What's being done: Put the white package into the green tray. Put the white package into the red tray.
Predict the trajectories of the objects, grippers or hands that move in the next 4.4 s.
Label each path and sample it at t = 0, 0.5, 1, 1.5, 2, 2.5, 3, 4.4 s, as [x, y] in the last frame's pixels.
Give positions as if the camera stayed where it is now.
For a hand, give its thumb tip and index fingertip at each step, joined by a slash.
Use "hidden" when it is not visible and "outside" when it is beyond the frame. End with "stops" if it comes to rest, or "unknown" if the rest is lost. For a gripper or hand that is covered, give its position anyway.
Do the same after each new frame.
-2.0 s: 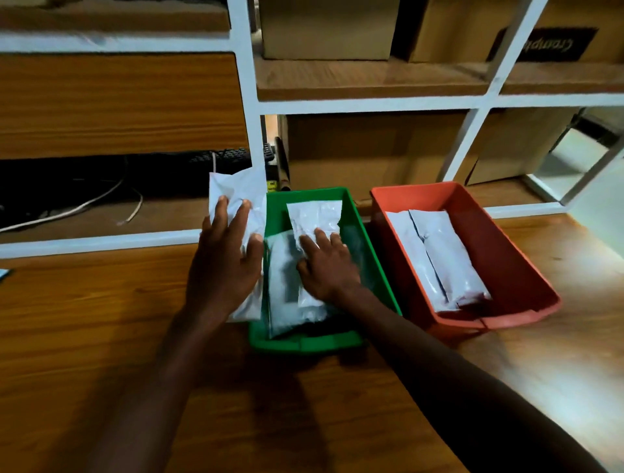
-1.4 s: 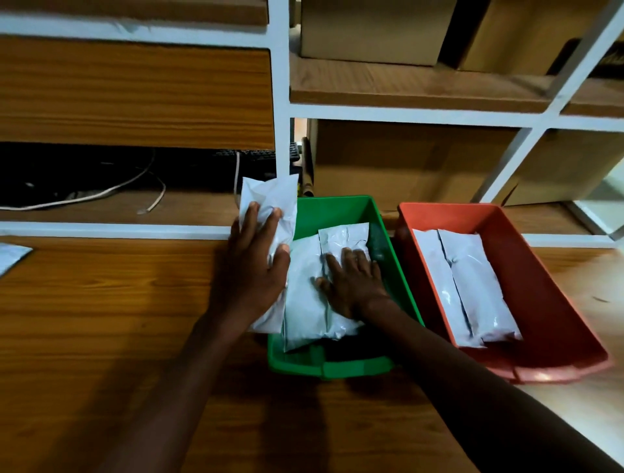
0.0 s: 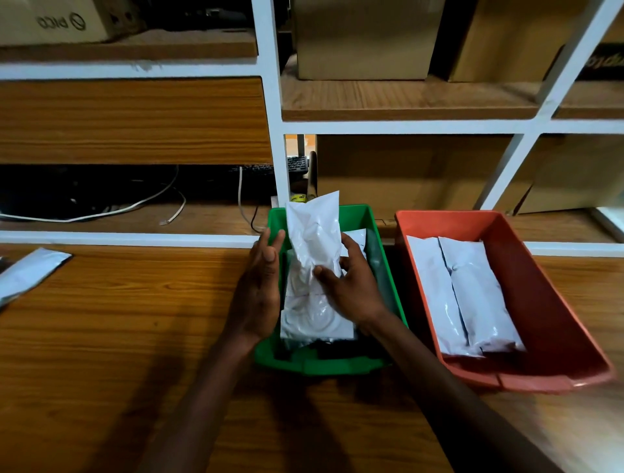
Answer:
white package: [315, 268] [306, 284] [301, 280] stops
white package: [29, 273] [29, 273] [29, 273] [29, 273] [29, 273] [29, 273] [29, 273] [67, 308]
left hand: [269, 250]/[286, 225] [260, 245]/[271, 223] [264, 250]/[269, 227] [258, 254]/[266, 230] [229, 315]/[244, 274] outside outside outside
right hand: [318, 270]/[330, 237] [300, 280]/[323, 264] [289, 298]/[301, 268] [292, 289]/[304, 257] [291, 328]/[314, 278] outside outside outside

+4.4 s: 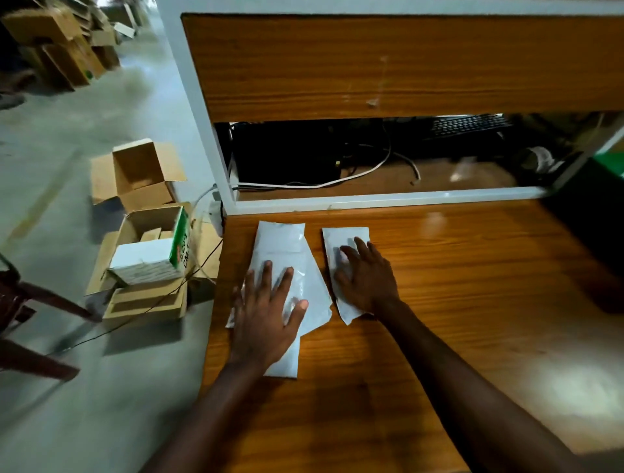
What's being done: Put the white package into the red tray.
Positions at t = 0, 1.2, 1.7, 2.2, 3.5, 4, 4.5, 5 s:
white package: [349, 273] [592, 426] outside outside outside outside outside outside
white package: [276, 295] [455, 361] outside outside outside outside outside outside
left hand: [301, 301]/[286, 267] [504, 381]/[511, 339] outside outside outside outside outside outside
right hand: [334, 268]/[341, 247] [558, 411]/[576, 383] outside outside outside outside outside outside

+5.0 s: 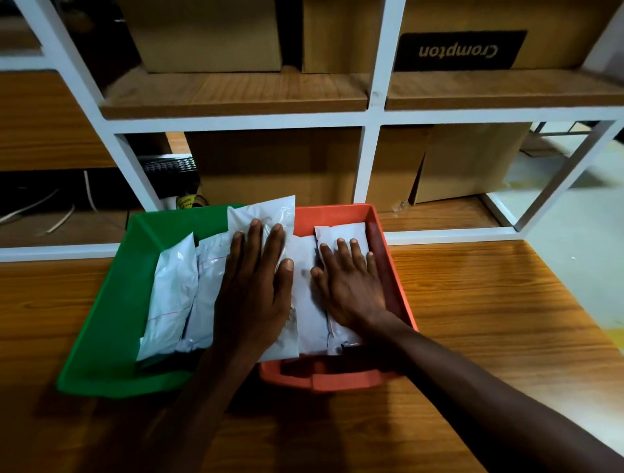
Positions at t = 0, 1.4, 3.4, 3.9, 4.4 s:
white package: [262, 278] [291, 290] [307, 292] stops
left hand: [285, 262]/[276, 227] [315, 274]/[301, 236] unknown
right hand: [317, 267]/[325, 242] [330, 262]/[328, 235] [288, 288]/[308, 251] [286, 289]/[305, 254] [298, 284]/[311, 249]

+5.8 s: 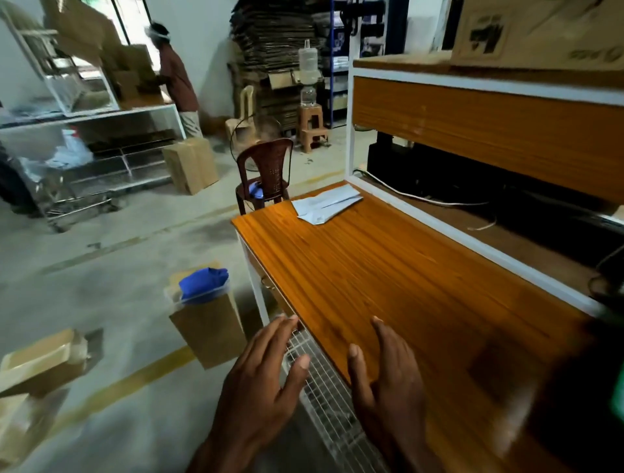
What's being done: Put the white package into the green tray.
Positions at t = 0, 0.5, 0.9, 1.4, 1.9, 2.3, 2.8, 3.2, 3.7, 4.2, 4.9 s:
white package: [333, 207] [333, 207] [330, 205] [332, 209] [339, 219] [337, 221] [347, 293] [379, 452] outside outside outside
white package: [317, 202] [317, 202] [318, 194] [310, 194] [317, 204] [316, 206] [332, 242] [358, 328] [520, 407] outside outside
left hand: [306, 358]/[301, 313] [299, 214]/[297, 200] [308, 200]/[315, 202] [296, 196]/[307, 199] [321, 199]/[330, 189] [319, 201]/[330, 192] [332, 238]/[354, 236] [362, 329]/[399, 326] [547, 418]/[605, 407] outside outside
right hand: [356, 346]/[372, 316] [315, 218]/[333, 216] [314, 210]/[325, 210] [312, 208]/[327, 214] [328, 203]/[346, 201] [330, 202]/[348, 206] [342, 268]/[365, 274] [372, 407]/[408, 425] outside outside outside

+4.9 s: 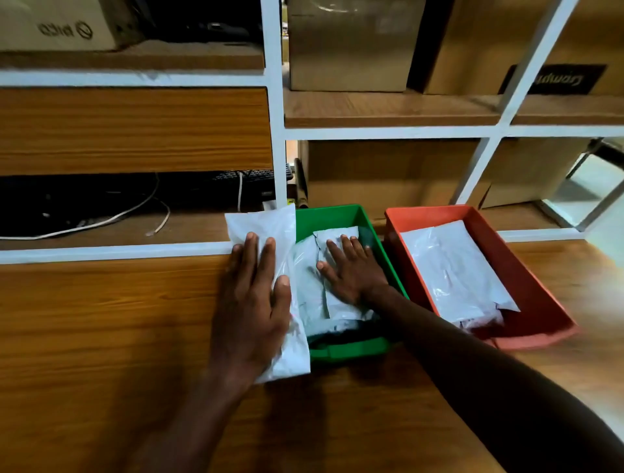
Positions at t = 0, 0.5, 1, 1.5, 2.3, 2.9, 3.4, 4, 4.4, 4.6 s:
red plastic tray: [473, 276] [473, 276] [473, 276] [473, 276] [473, 276] [452, 280] [454, 281] [599, 280] [596, 274] [576, 262]
white package: [270, 293] [319, 261] [308, 283] [321, 264] stops
left hand: [282, 277]/[269, 238] [335, 251]/[325, 227] [323, 275]/[311, 250] [340, 261]/[322, 236] [435, 336]/[414, 307] [476, 277]/[438, 255] [448, 248]/[442, 245] [608, 250]/[593, 243] outside/[608, 234] outside/[597, 231]
right hand: [321, 263]/[331, 240] [370, 257]/[372, 226] [378, 263]/[377, 230] [383, 263]/[385, 234] [462, 316]/[468, 293] [537, 274]/[535, 255] [543, 255]/[525, 252] outside outside outside

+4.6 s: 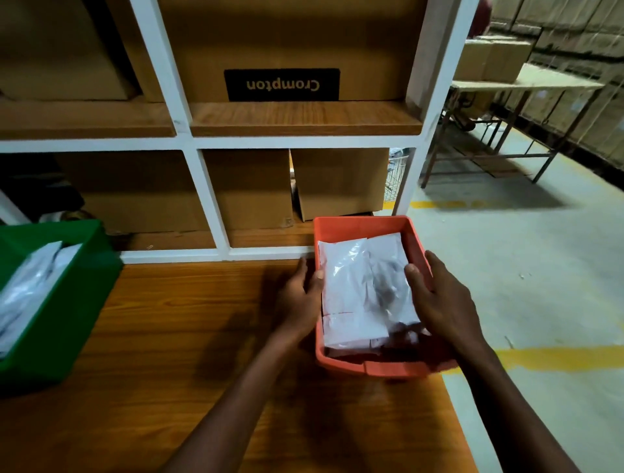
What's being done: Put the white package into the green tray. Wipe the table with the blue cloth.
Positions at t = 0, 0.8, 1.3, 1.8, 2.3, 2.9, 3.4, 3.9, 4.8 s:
green plastic tray: [47, 297] [47, 297] [34, 303] [70, 302] [212, 302] [248, 301] [214, 302] [214, 302] hidden
left hand: [320, 266]/[306, 253] outside outside outside [129, 276]/[146, 286] [192, 279]/[203, 282] [172, 292]/[177, 267] outside outside
right hand: [411, 265]/[422, 245] [35, 325]/[90, 292] [26, 273]/[65, 287] [81, 273]/[89, 295] [250, 279]/[255, 303] [289, 272]/[292, 292] [254, 293]/[272, 278] outside/[24, 395] outside

